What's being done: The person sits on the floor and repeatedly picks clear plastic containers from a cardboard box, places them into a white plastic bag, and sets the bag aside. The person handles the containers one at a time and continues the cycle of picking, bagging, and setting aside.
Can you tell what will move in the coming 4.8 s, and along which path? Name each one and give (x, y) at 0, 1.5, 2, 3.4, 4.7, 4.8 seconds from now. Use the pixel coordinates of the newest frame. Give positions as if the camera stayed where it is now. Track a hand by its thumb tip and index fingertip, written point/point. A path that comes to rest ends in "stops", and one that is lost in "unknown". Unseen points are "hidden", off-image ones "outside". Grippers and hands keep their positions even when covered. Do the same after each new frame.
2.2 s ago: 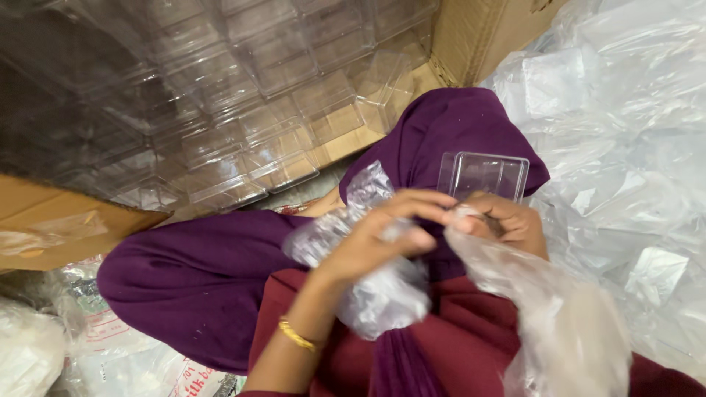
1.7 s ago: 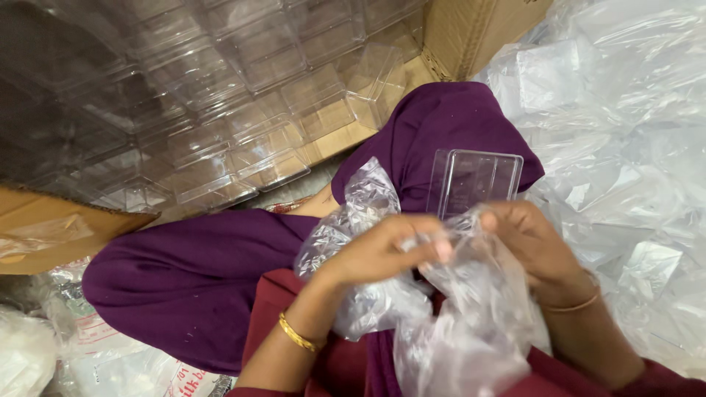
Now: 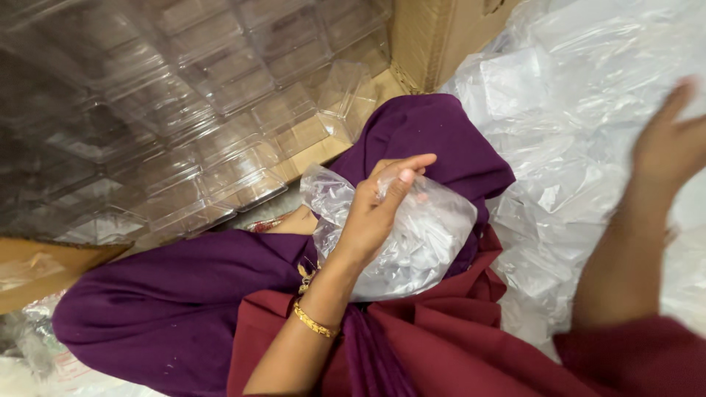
crumpled bunch of clear plastic bags: (336, 215) (332, 218) (367, 225) (322, 294) (291, 263) (287, 254)
thin translucent plastic bag: (414, 240) (479, 192) hidden hidden hidden hidden
thin translucent plastic bag: hidden hidden (465, 292) (336, 259) (288, 222) (277, 218)
left hand: (411, 172)/(430, 160) (396, 161)/(401, 150) (429, 169)/(430, 146) (317, 240)/(315, 207) (245, 207)/(237, 197) (240, 207)/(227, 186)
right hand: (660, 82)/outside (467, 168)/(461, 160) (650, 79)/(661, 62) (349, 218)/(349, 213) (313, 164)/(298, 160) (300, 164)/(266, 150)

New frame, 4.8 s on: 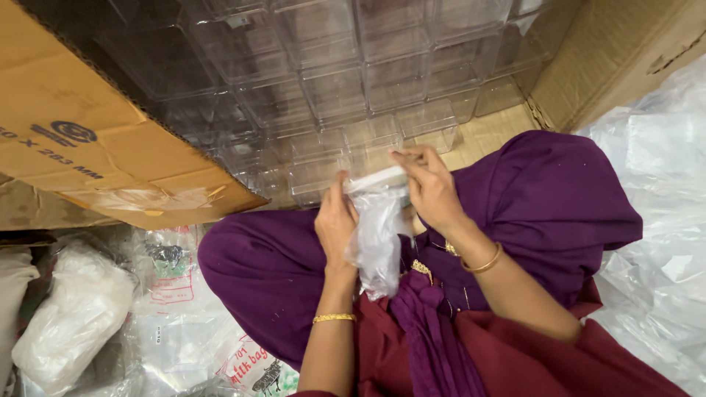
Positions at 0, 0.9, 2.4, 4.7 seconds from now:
crumpled bunch of clear plastic bags: (375, 251) (377, 281) (413, 280) (466, 259)
thin translucent plastic bag: (378, 215) (439, 279) hidden hidden
clear plastic container: (373, 149) (441, 305) hidden hidden
left hand: (345, 197)/(341, 175) (453, 184)/(458, 183) (454, 208)/(450, 229) (494, 175)/(521, 176)
right hand: (414, 172)/(392, 152) (473, 256)/(446, 254) (506, 208)/(494, 212) outside

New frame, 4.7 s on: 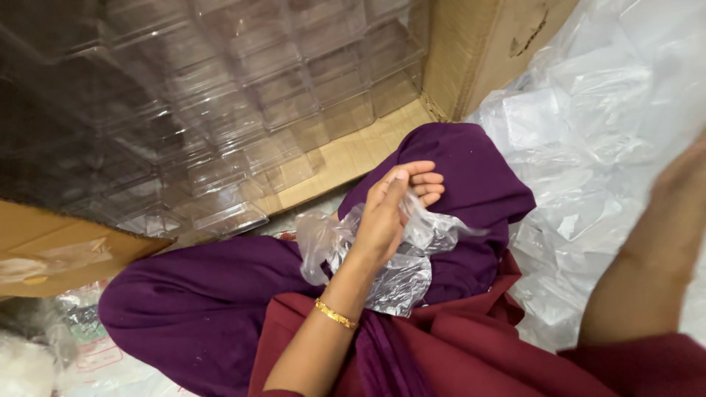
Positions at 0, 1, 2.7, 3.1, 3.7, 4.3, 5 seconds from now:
crumpled bunch of clear plastic bags: (392, 256) (384, 273) (382, 291) (408, 282) (350, 292) (356, 281) (342, 209)
thin translucent plastic bag: (430, 229) (403, 232) hidden hidden hidden hidden hidden
clear plastic container: hidden hidden (298, 151) (298, 151) (298, 151) (298, 151) (328, 225)
left hand: (401, 170)/(428, 166) (386, 204)/(391, 222) (354, 236)/(368, 212) (378, 249)/(375, 249) (332, 243)/(331, 223) (292, 231)/(305, 243) (294, 189)/(297, 180)
right hand: (610, 130)/(673, 85) (433, 194)/(419, 194) (634, 79)/(622, 50) (586, 121)/(576, 93) (357, 227)/(357, 221) (370, 204)/(373, 227) (351, 160)/(342, 156)

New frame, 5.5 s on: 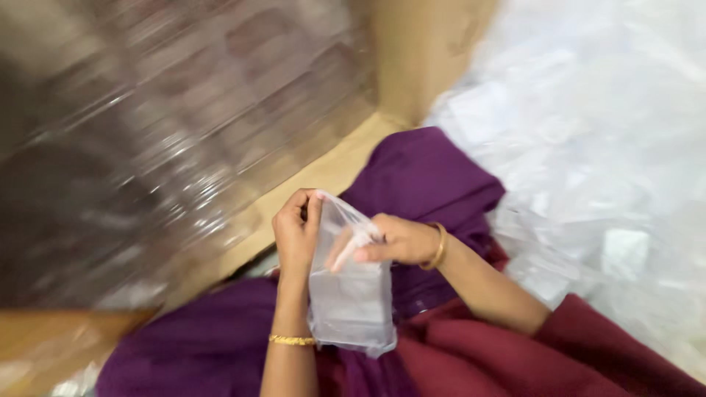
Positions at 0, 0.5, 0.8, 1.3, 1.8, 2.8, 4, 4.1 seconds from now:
pile of bagged containers: (590, 143) (590, 143) (590, 143) (583, 172) (569, 180) (535, 153) (564, 125) (564, 125)
left hand: (318, 192)/(320, 197) (508, 235)/(518, 227) (513, 299)/(522, 299) (505, 342)/(505, 340) (493, 315)/(507, 316) (504, 222)/(511, 215) (472, 244)/(489, 230) (423, 263)/(442, 250)
right hand: (362, 250)/(353, 257) outside outside outside outside (702, 197)/(663, 173) (613, 182)/(637, 176) (567, 233)/(579, 216)

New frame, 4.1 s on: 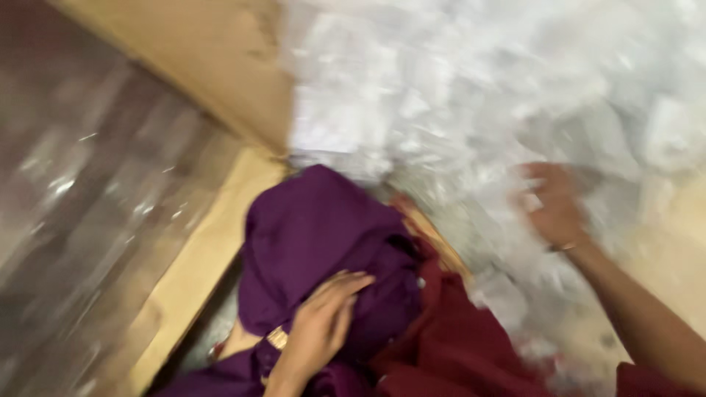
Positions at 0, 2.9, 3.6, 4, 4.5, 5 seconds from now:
right hand: (511, 195)/(518, 173) (534, 235)/(527, 203) (242, 377)/(231, 371) outside outside outside

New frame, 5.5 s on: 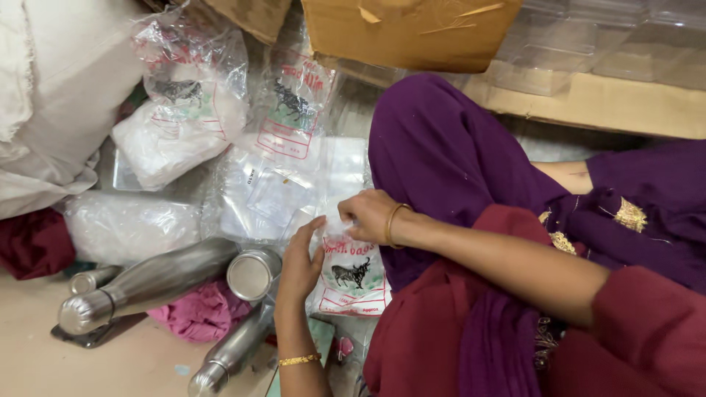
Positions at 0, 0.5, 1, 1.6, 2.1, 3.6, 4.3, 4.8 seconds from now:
printed milk bags packet: (353, 270) (333, 272) stops
stack of white plastic bags: (340, 221) (360, 193) (402, 252) (466, 229) (470, 236) (446, 163) (450, 127) (181, 142)
thin translucent plastic bag: hidden hidden hidden hidden (519, 194) (542, 200) hidden hidden
cardboard box flap: (408, 31) (408, 31) (408, 31) (408, 31) (408, 31) (408, 31) outside outside
left hand: (320, 248)/(318, 219) (305, 199)/(348, 194) (407, 183)/(420, 184) (485, 168)/(487, 162) (502, 152)/(499, 172) (525, 118)/(538, 108) (391, 28)/outside (148, 84)/(122, 50)
right hand: (352, 229)/(351, 218) (417, 283)/(419, 272) (435, 219)/(441, 159) (510, 188)/(508, 182) (555, 158)/(539, 158) (602, 151)/(554, 149) (612, 99)/(638, 56) (502, 50)/outside

